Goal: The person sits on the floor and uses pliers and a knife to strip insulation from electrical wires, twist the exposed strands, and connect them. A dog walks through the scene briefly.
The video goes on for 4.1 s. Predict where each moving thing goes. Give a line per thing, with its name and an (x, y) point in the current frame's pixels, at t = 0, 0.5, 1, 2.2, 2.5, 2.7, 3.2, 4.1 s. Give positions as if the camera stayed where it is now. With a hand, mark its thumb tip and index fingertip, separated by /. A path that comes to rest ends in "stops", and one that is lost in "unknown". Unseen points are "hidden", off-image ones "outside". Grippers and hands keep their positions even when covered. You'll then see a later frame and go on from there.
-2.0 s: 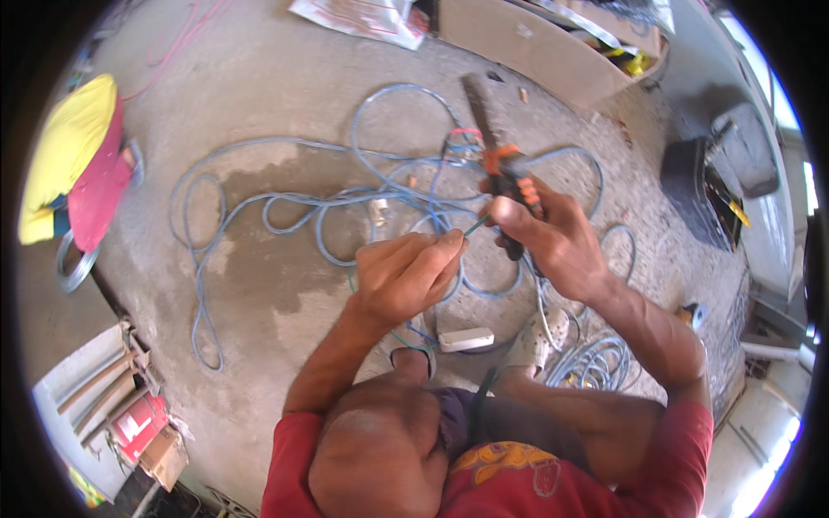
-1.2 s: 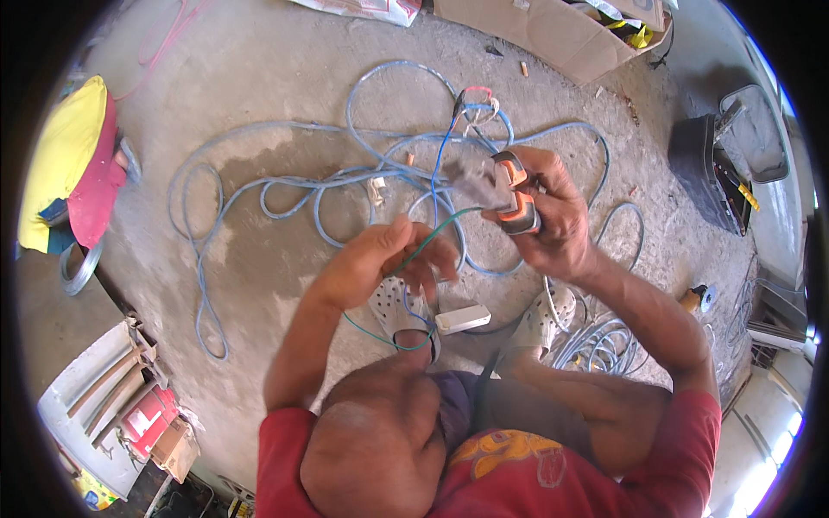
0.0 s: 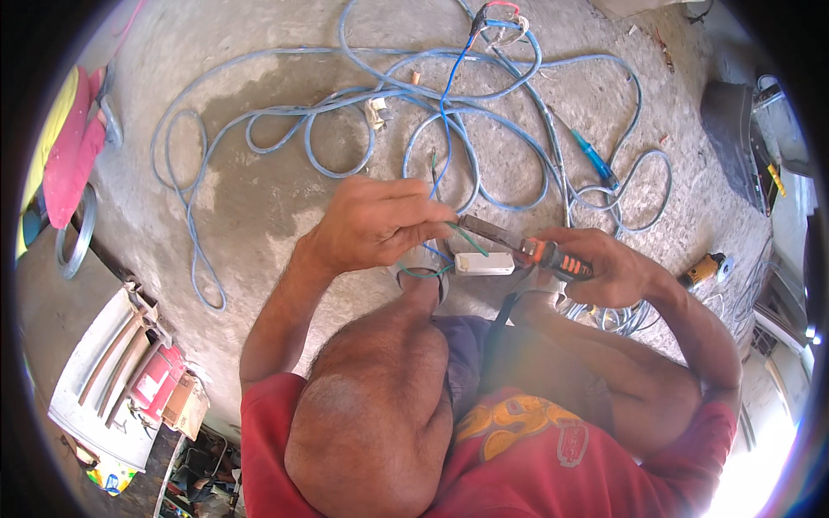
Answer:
orange and black long-nose pliers: (528, 249) (531, 245) (532, 243) (539, 237) (535, 245) (537, 254) (527, 221) (553, 219)
thin green wire: (461, 232) (461, 225) (466, 219) (482, 221) (479, 227) (479, 235) (466, 213) (480, 248)
left hand: (442, 236)/(447, 217) (445, 232)/(450, 209) (446, 227)/(463, 202) (466, 220)/(469, 209) (459, 228)/(465, 213) (459, 236)/(464, 219) (465, 223)/(459, 216) (477, 266)/(473, 269)
right hand: (568, 295)/(537, 275) (576, 297)/(543, 275) (573, 293)/(534, 266) (572, 270)/(554, 257) (568, 283)/(547, 269) (570, 295)/(546, 276) (555, 244)/(552, 230) (588, 224)/(578, 216)

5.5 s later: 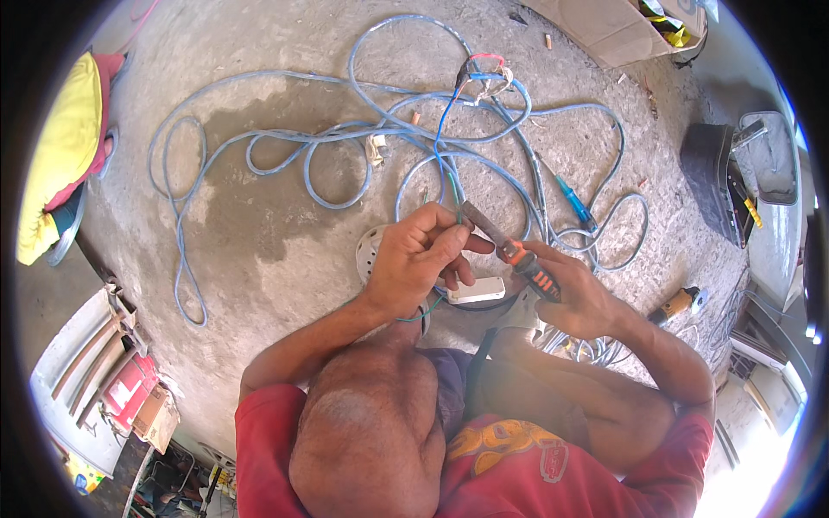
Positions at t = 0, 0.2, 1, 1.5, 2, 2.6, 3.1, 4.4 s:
orange and black long-nose pliers: (512, 250) (511, 249) (502, 243) (505, 242) (504, 241) (500, 241) (503, 234) (539, 203)
thin green wire: (460, 216) (456, 212) (435, 202) (435, 202) (437, 200) (437, 202) (428, 203) (446, 227)
left hand: (461, 230)/(464, 239) (458, 226)/(460, 236) (434, 221)/(444, 227) (436, 223)/(446, 229) (433, 223)/(445, 232) (437, 228)/(447, 230) (429, 225)/(444, 218) (433, 243)/(442, 247)
right hand: (543, 307)/(516, 276) (544, 306)/(518, 279) (547, 298)/(520, 274) (542, 302)/(517, 273) (544, 297)/(515, 272) (542, 289)/(518, 268) (544, 282)/(521, 250) (568, 224)/(554, 208)

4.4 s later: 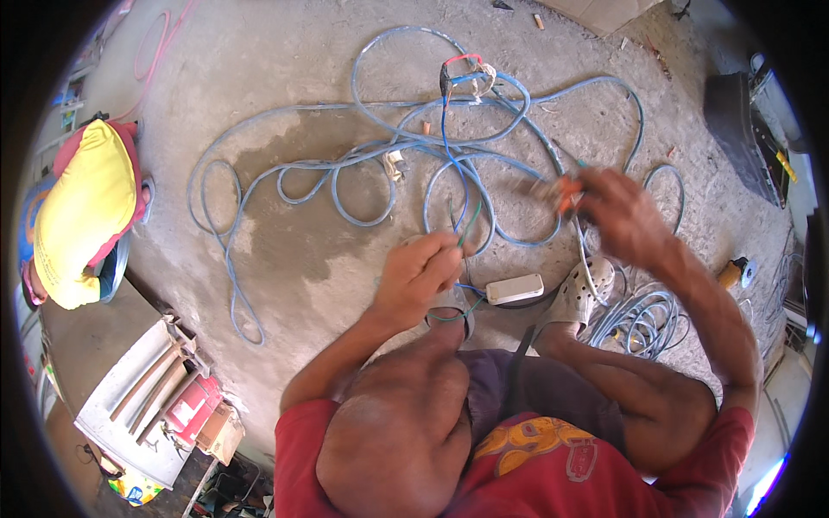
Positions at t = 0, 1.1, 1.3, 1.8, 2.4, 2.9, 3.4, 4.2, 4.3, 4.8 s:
orange and black long-nose pliers: (561, 194) (536, 223) (536, 230) (533, 244) (515, 248) (526, 250) (527, 264) (531, 260) (535, 263) (513, 277)
thin green wire: (466, 233) (463, 238) (467, 243) (470, 258) (446, 249) (455, 259) (461, 272) (464, 264) (467, 263) (467, 216)
left hand: (454, 250)/(466, 253) (456, 247)/(463, 253) (459, 252)/(463, 251) (464, 270)/(452, 272) (436, 263)/(429, 257) (448, 275)/(445, 259) (443, 283)/(440, 283) (450, 263)/(455, 254) (452, 261)/(460, 250) (463, 217)/(455, 200)
right hand: (594, 212)/(576, 198) (587, 233)/(559, 206) (578, 242)/(555, 219) (581, 260)/(561, 241) (560, 281)/(536, 254) (570, 272)/(553, 253) (574, 280)/(556, 266) (577, 286)/(549, 267) (572, 298)/(550, 277) (557, 357)/(531, 338)

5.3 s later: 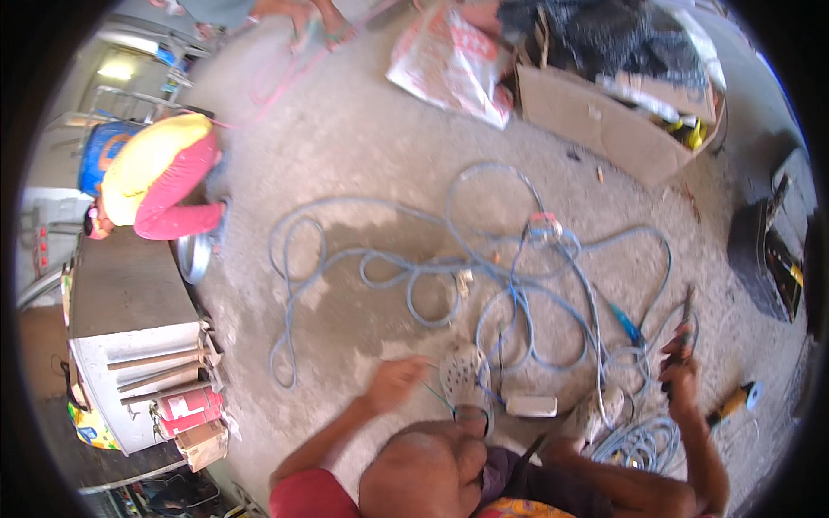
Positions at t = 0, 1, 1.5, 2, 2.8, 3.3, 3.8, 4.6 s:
orange and black long-nose pliers: (681, 339) (599, 277) (598, 253) (565, 304) (560, 310) (598, 313) (693, 265) (590, 324)
thin green wire: (431, 372) (544, 329) (539, 274) (519, 264) (520, 265) (535, 329) (480, 312) (507, 300)
left hand: (425, 372)/(431, 365) (546, 332)/(556, 330) (532, 293)/(544, 277) (516, 292)/(515, 252) (515, 298)/(519, 258) (529, 330)/(547, 327) (473, 311)/(487, 309) (517, 307)/(511, 310)
right hand: (664, 375)/(665, 342) (586, 336)/(580, 285) (597, 312)/(589, 274) (585, 357)/(566, 323) (584, 358)/(560, 336) (623, 320)/(623, 310) (708, 295)/(699, 271) (614, 352)/(598, 334)

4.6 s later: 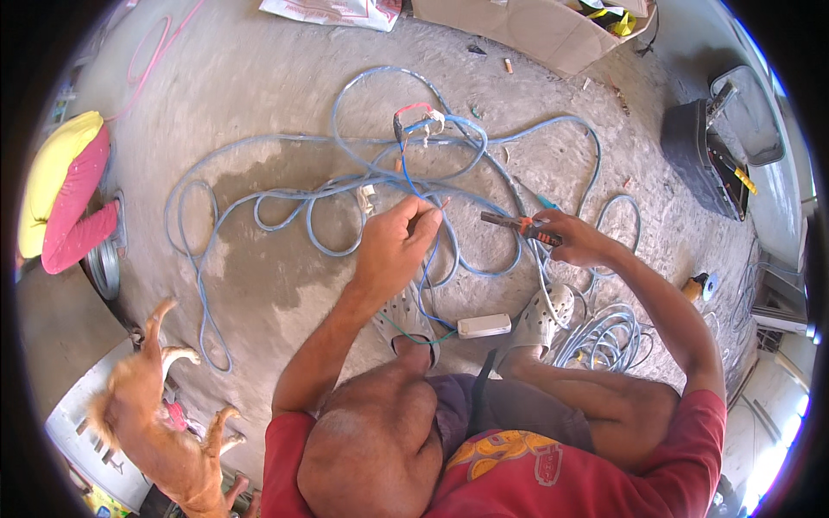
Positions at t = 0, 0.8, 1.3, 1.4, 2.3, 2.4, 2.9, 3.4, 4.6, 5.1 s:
orange and black long-nose pliers: (525, 227) (513, 231) (516, 263) (516, 283) (508, 241) (508, 242) (508, 246) (516, 288) (508, 250) (511, 249)
thin green wire: (429, 211) (452, 248) (451, 247) (455, 264) (446, 249) (446, 247) (447, 248) (454, 269) (446, 251) (445, 248)
left hand: (442, 217)/(435, 222) (446, 255)/(442, 255) (433, 250)/(448, 244) (431, 257)/(447, 254) (439, 255)/(439, 248) (439, 254)/(440, 245) (440, 253)/(442, 244) (428, 265)/(448, 260) (440, 255)/(441, 247) (441, 257)/(443, 248)
right hand: (557, 253)/(535, 236) (549, 237)/(537, 222) (558, 293)/(546, 289) (574, 316)/(558, 322) (548, 253)/(529, 236) (553, 256)/(531, 239) (543, 261)/(527, 243) (566, 321)/(523, 299) (555, 260)/(531, 242) (553, 262)/(531, 244)

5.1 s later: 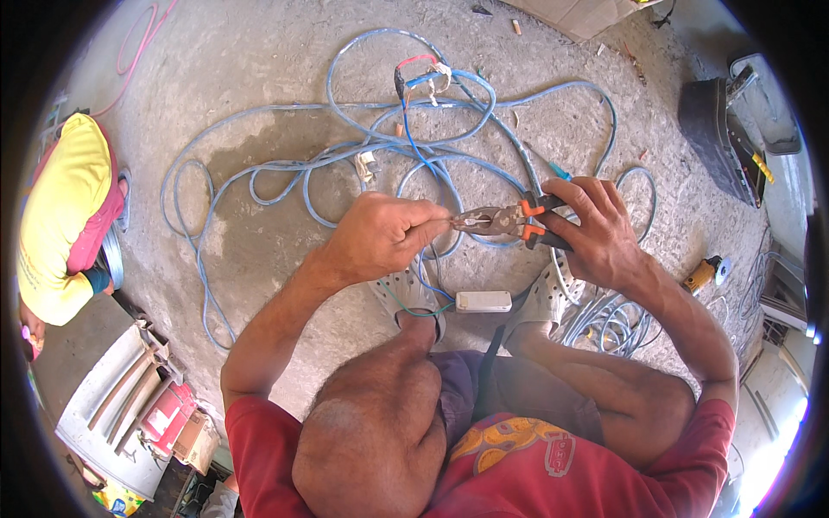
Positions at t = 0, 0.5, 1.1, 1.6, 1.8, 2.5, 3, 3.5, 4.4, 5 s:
orange and black long-nose pliers: (521, 221) (525, 266) (520, 222) (515, 217) (514, 216) (532, 211) stops
thin green wire: (448, 219) (461, 237) (439, 218) (439, 219) (438, 218) (385, 138) (415, 155) (400, 118) (413, 105) (439, 70)
long blue cable with spliced wire ends: (422, 78) (422, 78) (422, 78) (422, 78) (422, 78) (422, 78) (434, 99) (443, 63) (448, 44) (456, 74)
left hand: (443, 229)/(446, 219) (428, 234)/(453, 226) (425, 226)/(436, 213) (429, 226)/(436, 213) (430, 227)/(435, 212) (388, 145)/(387, 139) (439, 160)/(437, 153) (422, 119)/(421, 118) (425, 61)/(441, 78) (451, 48)/(460, 60)
right hand: (566, 236)/(542, 216) (583, 310)/(548, 307) (554, 241)/(533, 216) (561, 231)/(535, 209) (566, 234)/(539, 213) (531, 185)/(526, 163) (443, 110)/(455, 111) (482, 61)/(452, 61) (478, 17)/(448, 23) (470, 58)/(468, 52)

